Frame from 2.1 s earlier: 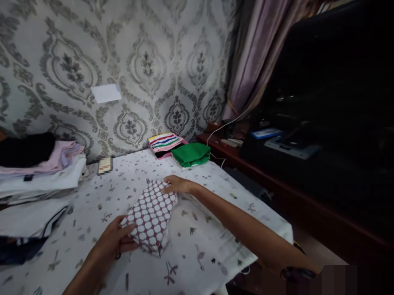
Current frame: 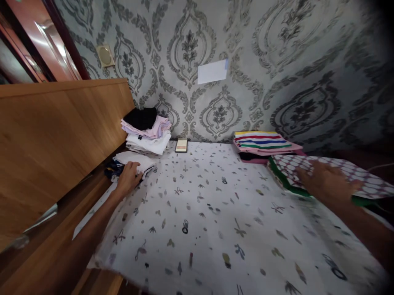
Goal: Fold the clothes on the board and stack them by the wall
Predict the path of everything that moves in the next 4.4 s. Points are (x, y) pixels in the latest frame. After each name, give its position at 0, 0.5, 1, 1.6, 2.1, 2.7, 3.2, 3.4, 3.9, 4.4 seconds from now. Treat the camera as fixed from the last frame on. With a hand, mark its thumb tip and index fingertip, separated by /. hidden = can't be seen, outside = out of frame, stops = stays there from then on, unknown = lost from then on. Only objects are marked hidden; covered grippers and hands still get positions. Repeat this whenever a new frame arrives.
white T-shirt with dark logo: (137, 161) (138, 163) (223, 196) (230, 201) (215, 234) (217, 236) (229, 124) (237, 109) (213, 192) (208, 203)
left hand: (141, 172)/(142, 165) (130, 152)/(133, 150) (241, 245)/(265, 246) (205, 203)/(207, 204) (153, 213)/(149, 206) (160, 218)/(156, 218) (173, 88)/(167, 87) (172, 87)/(162, 88) (162, 201)/(158, 199) (147, 221)/(149, 218)
right hand: (301, 165)/(301, 161) (248, 203)/(240, 197) (266, 222)/(252, 211) (263, 231)/(253, 218) outside (278, 280)/outside (374, 60)/outside outside (290, 276)/(308, 282) outside

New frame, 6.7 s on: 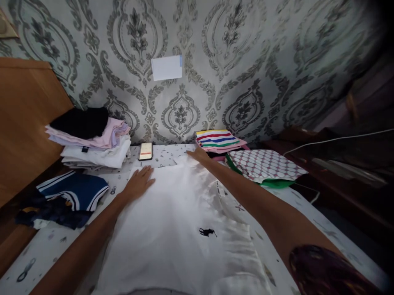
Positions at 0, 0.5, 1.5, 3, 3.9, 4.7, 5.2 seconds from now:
white T-shirt with dark logo: (174, 225) (175, 223) (175, 234) (183, 236) (177, 237) stops
left hand: (155, 179)/(154, 170) (149, 174)/(149, 165) (134, 186)/(136, 186) (159, 186)/(158, 175) (133, 196)/(137, 191) (173, 223)/(175, 209) (164, 205)/(157, 190)
right hand: (186, 152)/(190, 153) (197, 154)/(201, 154) (223, 210)/(214, 207) (194, 186)/(193, 174) (189, 195)/(188, 182) (165, 189)/(164, 193) (167, 190)/(162, 192)

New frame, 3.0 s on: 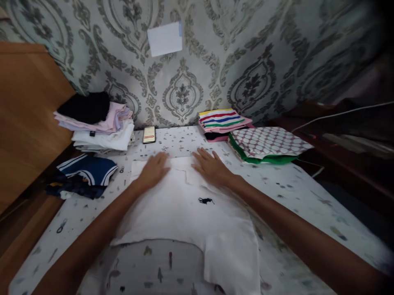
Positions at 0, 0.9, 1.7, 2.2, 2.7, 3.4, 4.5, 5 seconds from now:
white T-shirt with dark logo: (183, 205) (178, 206) (179, 207) (179, 205) (178, 206) (176, 201) (176, 202) (173, 190)
left hand: (160, 165)/(159, 155) (137, 174)/(141, 170) (173, 194)/(176, 183) (165, 180)/(159, 169) (132, 177)/(121, 167) (149, 172)/(139, 161) (117, 222)/(121, 216) (122, 199)/(118, 199)
right hand: (192, 163)/(193, 153) (188, 172)/(187, 160) (166, 167)/(165, 170) (167, 168)/(163, 170) (168, 166)/(162, 164) (197, 159)/(202, 150) (244, 233)/(232, 231) (233, 180)/(229, 176)

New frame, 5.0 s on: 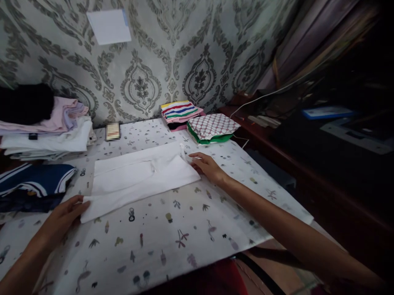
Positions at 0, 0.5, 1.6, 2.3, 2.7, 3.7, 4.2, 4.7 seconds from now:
white T-shirt with dark logo: (142, 178) (140, 178) (153, 173) (153, 172) (152, 173) (138, 177) (143, 174) (140, 175)
left hand: (88, 198)/(85, 200) (91, 195)/(87, 197) (165, 154)/(164, 155) (172, 152)/(168, 153) (167, 154)/(165, 154) (187, 189)/(185, 173) (145, 207)/(145, 185) (100, 196)/(94, 198)
right hand: (191, 159)/(188, 157) (199, 177)/(195, 170) (205, 179)/(199, 168) (204, 178)/(199, 167) (204, 180)/(198, 167) (167, 159)/(162, 158) (161, 165)/(159, 158) (161, 166)/(159, 158)

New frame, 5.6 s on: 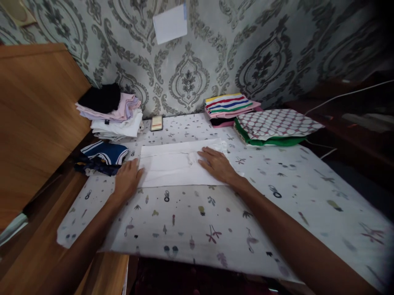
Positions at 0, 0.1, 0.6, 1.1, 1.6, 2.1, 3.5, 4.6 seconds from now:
white T-shirt with dark logo: (180, 164) (180, 163) (180, 164) (179, 163) (176, 165) (182, 164) (198, 164) (198, 164)
left hand: (143, 168)/(140, 161) (154, 175)/(152, 162) (152, 176)/(150, 163) (156, 168)/(153, 155) (156, 162)/(154, 152) (142, 146)/(143, 144) (181, 145)/(181, 145) (187, 142)/(187, 140)
right hand: (200, 160)/(198, 153) (200, 160)/(198, 153) (199, 160)/(198, 153) (200, 160)/(198, 153) (201, 160)/(199, 153) (144, 192)/(146, 190) (183, 173)/(186, 177) (190, 177)/(188, 169)

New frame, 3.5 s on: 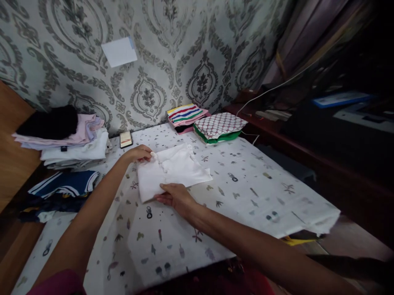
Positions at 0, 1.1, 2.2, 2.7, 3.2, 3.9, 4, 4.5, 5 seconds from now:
left hand: (153, 158)/(153, 157) (158, 153)/(157, 151) (139, 157)/(140, 159) (138, 156)/(140, 158) (146, 155)/(149, 153) (152, 152)/(153, 155) (152, 153)/(153, 154) (156, 160)/(158, 157) (156, 176)/(160, 177)
right hand: (159, 185)/(162, 187) (166, 186)/(163, 178) (155, 157)/(155, 156) (156, 155)/(156, 151) unknown

